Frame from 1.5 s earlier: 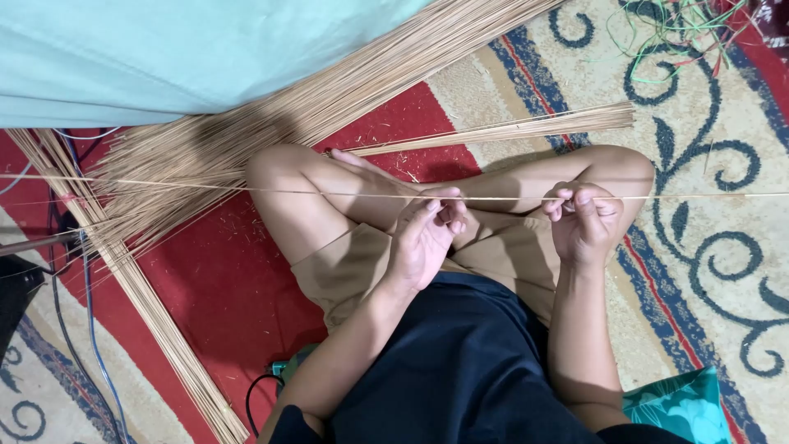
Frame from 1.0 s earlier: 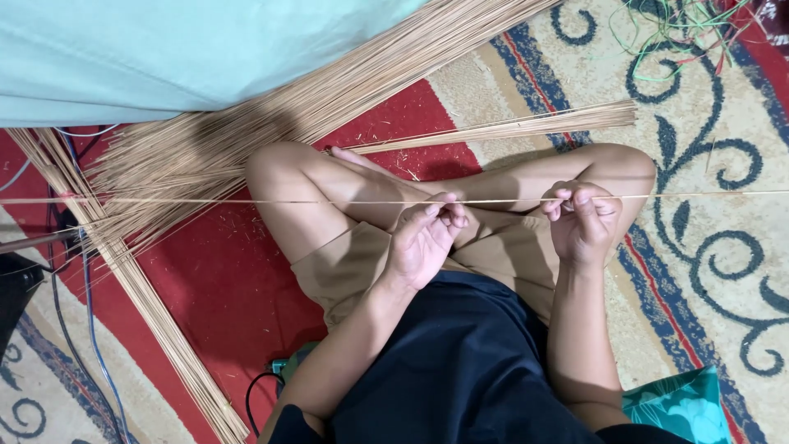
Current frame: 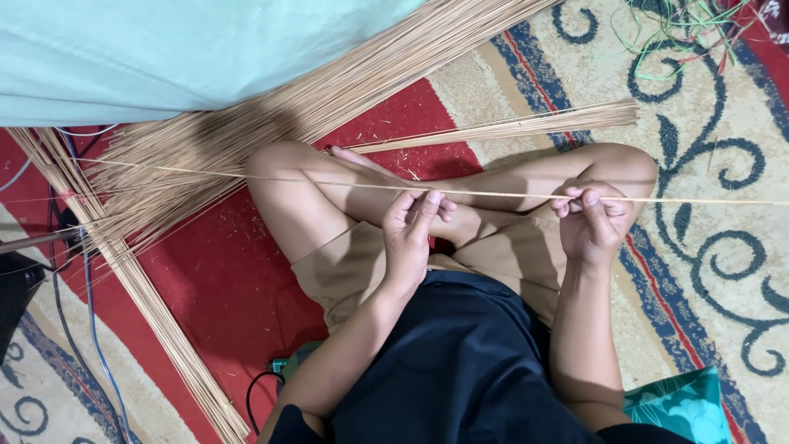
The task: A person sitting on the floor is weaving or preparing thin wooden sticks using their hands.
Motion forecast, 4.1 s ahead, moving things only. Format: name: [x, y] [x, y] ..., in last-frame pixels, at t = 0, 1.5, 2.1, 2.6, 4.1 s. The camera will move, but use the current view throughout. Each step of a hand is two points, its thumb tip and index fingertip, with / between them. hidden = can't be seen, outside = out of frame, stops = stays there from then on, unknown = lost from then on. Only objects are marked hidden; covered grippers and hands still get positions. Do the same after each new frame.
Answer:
left hand: [435, 194]/[444, 195] [438, 188]/[449, 187] [433, 191]/[469, 194] [439, 191]/[451, 186] [423, 187]/[449, 189]
right hand: [588, 196]/[571, 192] [604, 188]/[589, 187] [587, 192]/[566, 191] [574, 196]/[556, 187] [585, 214]/[563, 208]

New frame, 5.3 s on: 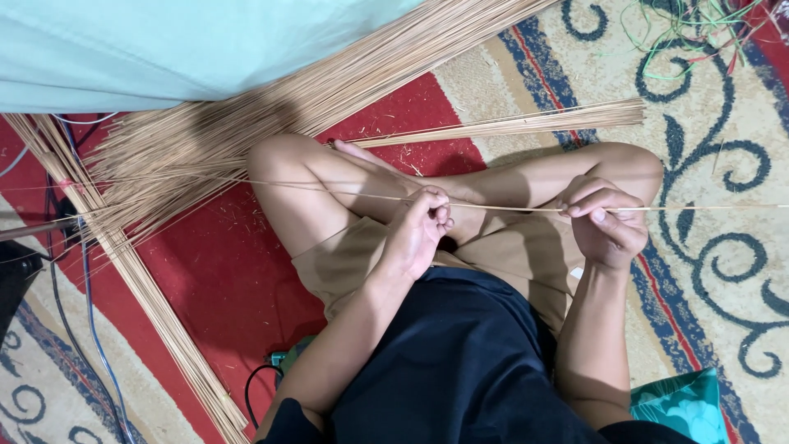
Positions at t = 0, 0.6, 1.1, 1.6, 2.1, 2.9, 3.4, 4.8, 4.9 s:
long thin bamboo stick: [450, 205] [451, 212] [447, 200] [447, 190] [447, 190] [447, 192] [447, 196] [429, 196] [428, 196]
left hand: [441, 198]/[442, 201] [434, 188]/[447, 186] [467, 203]/[462, 194] [448, 201]/[451, 196] [442, 193]/[443, 192] [445, 199]/[449, 194] stops
right hand: [593, 213]/[575, 211] [599, 212]/[579, 211] [587, 198]/[569, 197] [594, 196]/[577, 193] [598, 196]/[581, 193] [600, 198]/[582, 194] [596, 198]/[579, 196] [591, 202]/[574, 201] [590, 202]/[573, 201]

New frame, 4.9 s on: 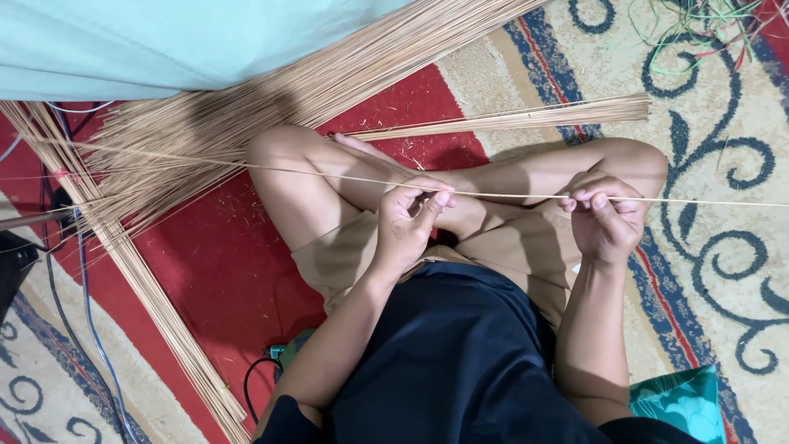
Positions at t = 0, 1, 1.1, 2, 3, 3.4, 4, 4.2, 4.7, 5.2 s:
left hand: [450, 189]/[456, 191] [458, 194]/[466, 204] [465, 196]/[468, 205] [467, 201]/[473, 215] [480, 203]/[487, 207] [479, 204]/[487, 214] [484, 198]/[491, 204] [486, 203]/[493, 206] [485, 198]/[490, 204] [488, 207]/[492, 203]
right hand: [596, 198]/[578, 197] [588, 200]/[570, 198] [587, 200]/[569, 199] [592, 196]/[575, 194] [565, 199]/[547, 197] [566, 201]/[548, 201] [526, 208]/[518, 196] [509, 206]/[499, 201] [516, 201]/[507, 197] [514, 204]/[506, 199]

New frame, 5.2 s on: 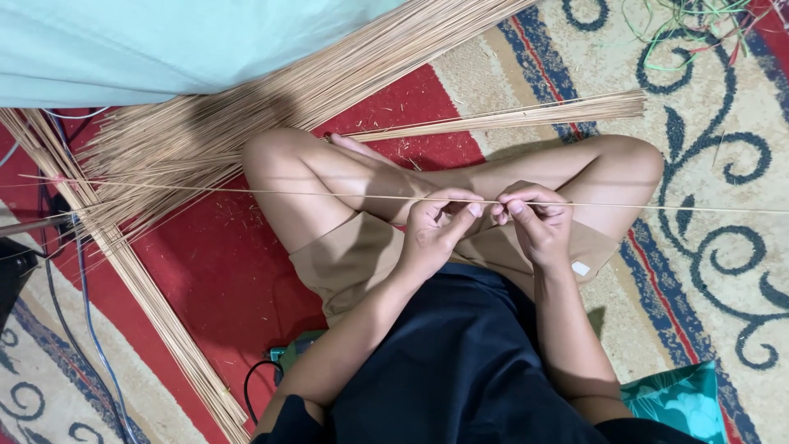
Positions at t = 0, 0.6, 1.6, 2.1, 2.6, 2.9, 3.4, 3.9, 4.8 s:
long thin bamboo stick: [425, 199] [408, 207] [394, 209] [407, 209] [418, 197] [419, 201] [419, 206] stops
left hand: [483, 206]/[488, 202] [479, 208]/[482, 204] [480, 208]/[483, 205] [482, 212]/[484, 205] [430, 183]/[445, 193] [464, 197]/[461, 192] [479, 211]/[473, 199] [476, 211]/[476, 203] [473, 206]/[477, 199]
right hand: [510, 203]/[502, 197] [509, 201]/[500, 197] [507, 202]/[501, 196] [506, 204]/[500, 199] [557, 192]/[546, 192] [559, 190]/[547, 190] [539, 198]/[527, 196] stops

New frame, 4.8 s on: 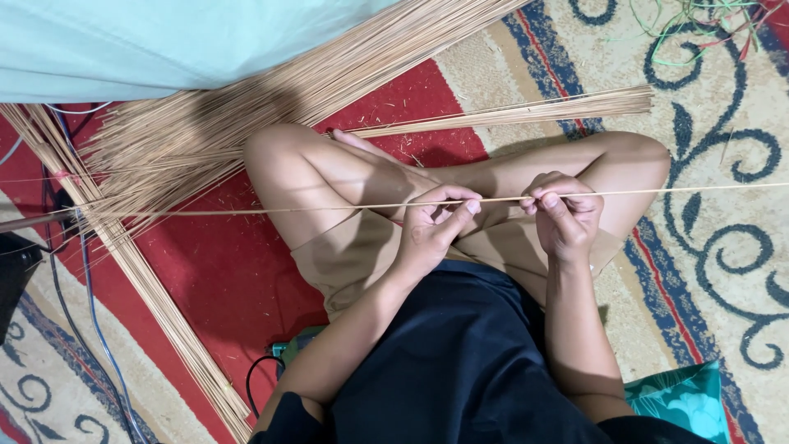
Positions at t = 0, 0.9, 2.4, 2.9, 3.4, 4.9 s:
long thin bamboo stick: [425, 203] [444, 198] [449, 196] [453, 197] [455, 197] [460, 197]
right hand: [545, 197]/[535, 196] [533, 201]/[525, 200] [535, 200]/[527, 199] [524, 204]/[516, 203] [528, 203]/[519, 203] [538, 202]/[529, 201]

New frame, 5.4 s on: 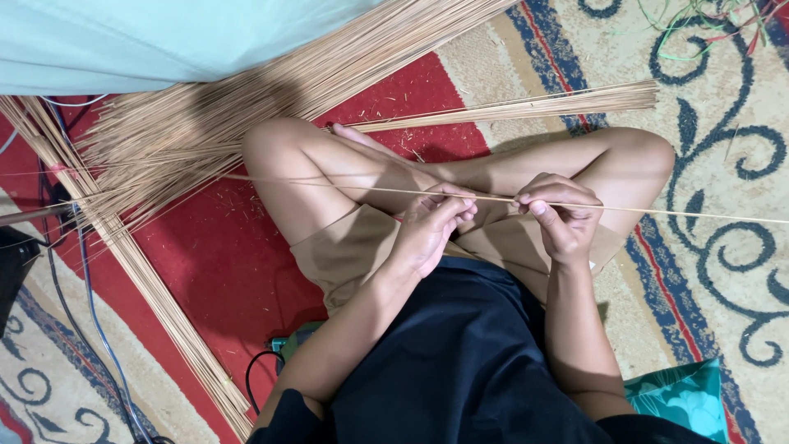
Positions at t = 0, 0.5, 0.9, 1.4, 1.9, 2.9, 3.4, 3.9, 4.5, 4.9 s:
long thin bamboo stick: [466, 196] [466, 196] [466, 196] [465, 197] [473, 191] [472, 181] [472, 179] [485, 186] [484, 191] [491, 198]
left hand: [471, 201]/[474, 198] [470, 201]/[476, 200] [470, 202]/[477, 200] [471, 201]/[477, 199] [457, 200]/[464, 162] [437, 185]/[447, 183] [423, 180]/[433, 173] [448, 186]/[459, 180] [449, 183]/[460, 187] [436, 180]/[447, 194]
right hand: [531, 202]/[522, 201] [532, 203]/[522, 202] [527, 204]/[518, 204] [528, 203]/[519, 203] [545, 200]/[534, 196] [606, 185]/[596, 184] [633, 187]/[621, 186] [571, 197]/[555, 191] [570, 200]/[556, 196] [556, 207]/[541, 205]

